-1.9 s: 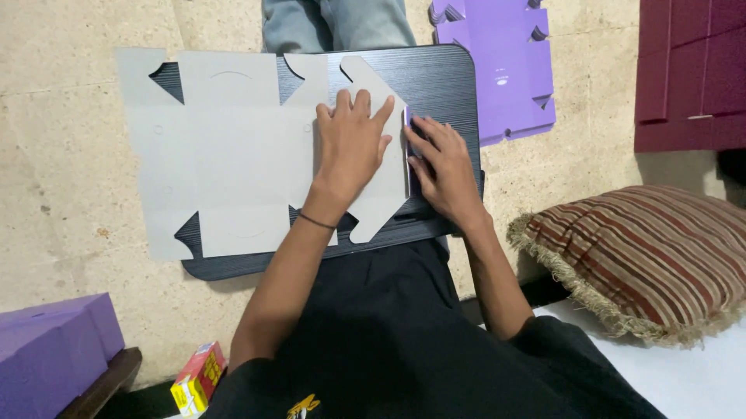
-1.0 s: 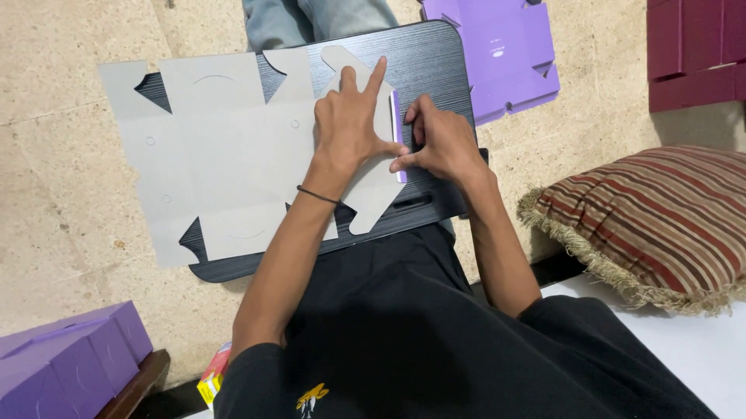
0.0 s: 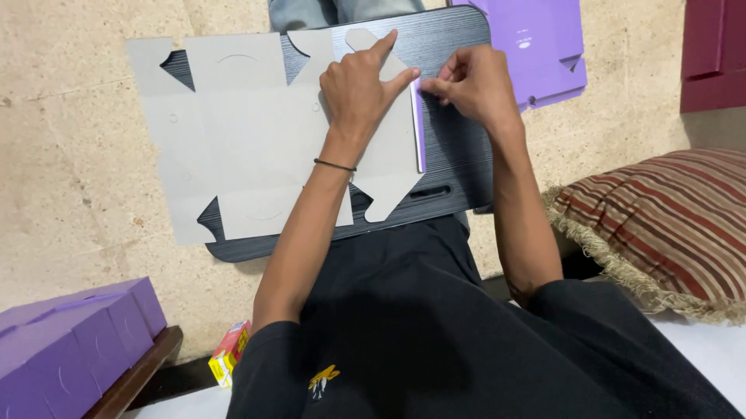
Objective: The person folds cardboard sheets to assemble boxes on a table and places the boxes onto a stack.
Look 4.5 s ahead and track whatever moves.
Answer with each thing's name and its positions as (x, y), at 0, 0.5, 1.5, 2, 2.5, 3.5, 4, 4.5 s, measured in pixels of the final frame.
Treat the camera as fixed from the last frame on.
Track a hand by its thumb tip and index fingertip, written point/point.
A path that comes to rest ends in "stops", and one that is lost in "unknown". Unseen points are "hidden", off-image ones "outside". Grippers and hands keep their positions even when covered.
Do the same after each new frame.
purple and grey cardboard box blank: (283, 130) (281, 132) (281, 135) (290, 131) (290, 129) (291, 124) stops
left hand: (419, 71)/(390, 32) (420, 72)/(389, 32) (417, 69)/(383, 37) (392, 45)/(373, 9) (407, 79)/(396, 57) (406, 125)/(394, 75) (405, 215)/(405, 105) (397, 191)/(406, 117)
right hand: (417, 87)/(440, 93) (417, 128)/(435, 136) (418, 142)/(416, 100) (414, 121)/(418, 71) (400, 116)/(419, 67) (415, 45)/(446, 17) (428, 42)/(429, 24) (418, 46)/(416, 43)

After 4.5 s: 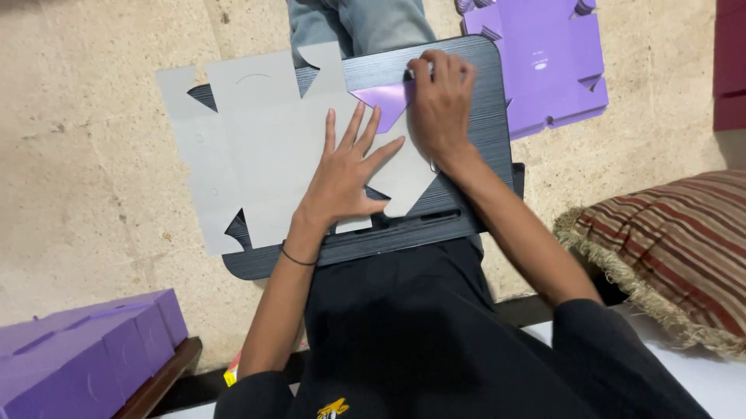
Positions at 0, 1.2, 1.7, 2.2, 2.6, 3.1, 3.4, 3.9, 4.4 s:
purple and grey cardboard box blank: (300, 142) (299, 147) (300, 143) (305, 143) (303, 143) (305, 150) (313, 151) (347, 139) (346, 138)
left hand: (397, 205)/(406, 134) (394, 157)/(381, 108) (396, 159)/(389, 118) (380, 180)/(387, 121) (377, 182)/(385, 123) (330, 103)/(313, 39) (327, 98)/(326, 43) (396, 153)/(381, 106) (381, 153)/(376, 117)
right hand: (417, 66)/(415, 63) (430, 166)/(427, 158) (429, 169)/(435, 161) (438, 171)/(440, 163) (454, 179)/(442, 169) (371, 216)/(381, 222) (367, 189)/(366, 175) (395, 174)/(401, 159) (373, 129)/(376, 86)

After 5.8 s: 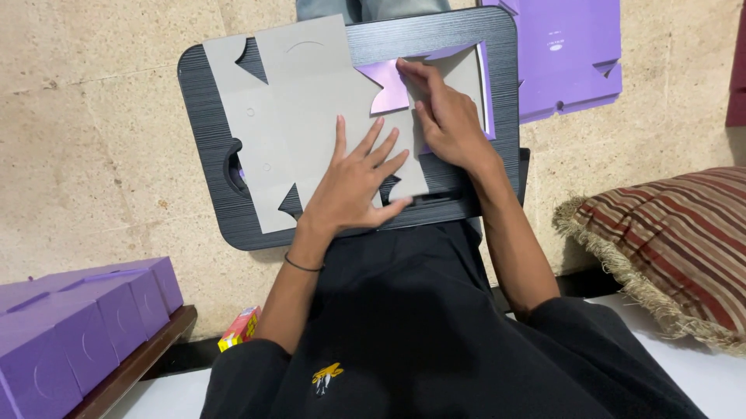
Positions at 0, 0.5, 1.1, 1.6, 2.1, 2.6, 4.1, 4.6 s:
purple and grey cardboard box blank: (359, 114) (359, 115) (362, 113) (373, 112) (418, 109) (418, 106) (413, 101) (413, 100)
left hand: (410, 199)/(409, 151) (393, 136)/(387, 108) (389, 157)/(385, 107) (386, 180)/(379, 127) (415, 206)/(413, 146) (414, 176)/(408, 143) (359, 160)/(316, 105) (360, 161)/(317, 104)
right hand: (418, 105)/(405, 64) (406, 120)/(393, 93) (403, 162)/(390, 91) (421, 163)/(402, 91) (452, 149)/(448, 90) (444, 145)/(445, 138) (425, 158)/(431, 133) (425, 156)/(430, 132)

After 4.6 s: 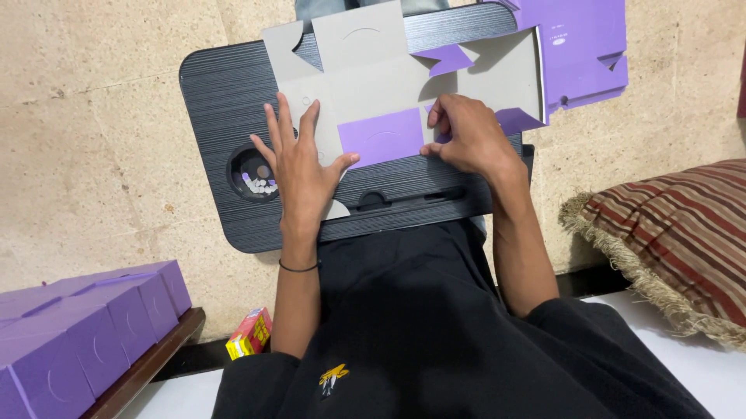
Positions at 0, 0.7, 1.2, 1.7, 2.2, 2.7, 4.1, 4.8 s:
purple and grey cardboard box blank: (414, 99) (416, 98) (434, 92) (444, 92) (453, 81) (452, 82) (445, 86) (461, 81)
left hand: (361, 161)/(317, 106) (362, 162)/(318, 106) (378, 160)/(337, 102) (400, 48)/outside (426, 68)/(421, 54) (416, 102)/(415, 75) (412, 107)/(402, 60) (354, 57)/outside
right hand: (427, 154)/(432, 130) (429, 154)/(433, 130) (413, 157)/(419, 138) (403, 159)/(408, 142) (405, 147)/(415, 140) (410, 133)/(423, 138) (390, 94)/(416, 52) (402, 95)/(426, 47)

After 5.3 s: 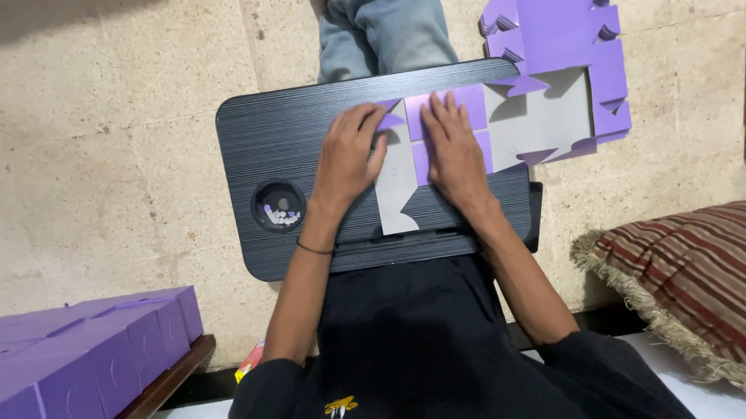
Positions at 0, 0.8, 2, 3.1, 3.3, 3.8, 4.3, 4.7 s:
purple and grey cardboard box blank: (483, 129) (478, 132) (474, 128) (475, 130) (475, 129) (477, 133) (474, 144) (461, 170)
left hand: (385, 137)/(386, 108) (394, 153)/(386, 122) (395, 191)/(390, 163) (376, 187)/(378, 146) (376, 181)/(379, 145) (378, 123)/(371, 141) (430, 113)/(408, 106) (414, 149)/(414, 154)
right hand: (431, 140)/(423, 106) (413, 128)/(397, 104) (428, 144)/(408, 99) (388, 190)/(400, 114) (387, 193)/(402, 111) (398, 212)/(391, 151) (393, 193)/(392, 191) (411, 241)/(404, 251)

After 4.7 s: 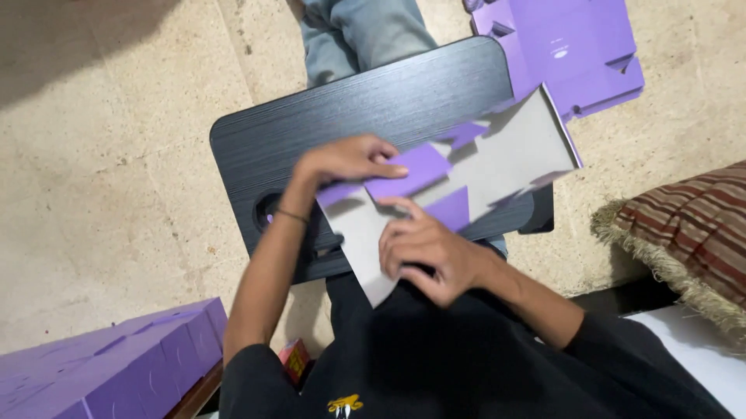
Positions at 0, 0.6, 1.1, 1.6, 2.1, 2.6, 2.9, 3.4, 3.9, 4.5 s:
purple and grey cardboard box blank: (449, 186) (252, 110) (300, 123) (295, 128) (309, 130) (317, 132) (323, 138) (320, 140) (325, 160) (335, 167)
left hand: (401, 166)/(405, 169) (300, 156)/(291, 152) (358, 165)/(353, 158) (314, 158)/(289, 141) (338, 154)/(340, 154) (361, 162)/(363, 163) (366, 164)/(370, 167) (351, 180)/(342, 159) (288, 185)/(254, 159) (336, 173)/(302, 143)
right hand: (395, 275)/(393, 282) (413, 173)/(417, 161) (409, 150)/(411, 148) (415, 146)/(415, 143) (410, 150)/(421, 144) (409, 155)/(409, 154) (405, 161)/(410, 145) (411, 158)/(414, 162) (421, 155)/(424, 169) (399, 144)/(402, 159)

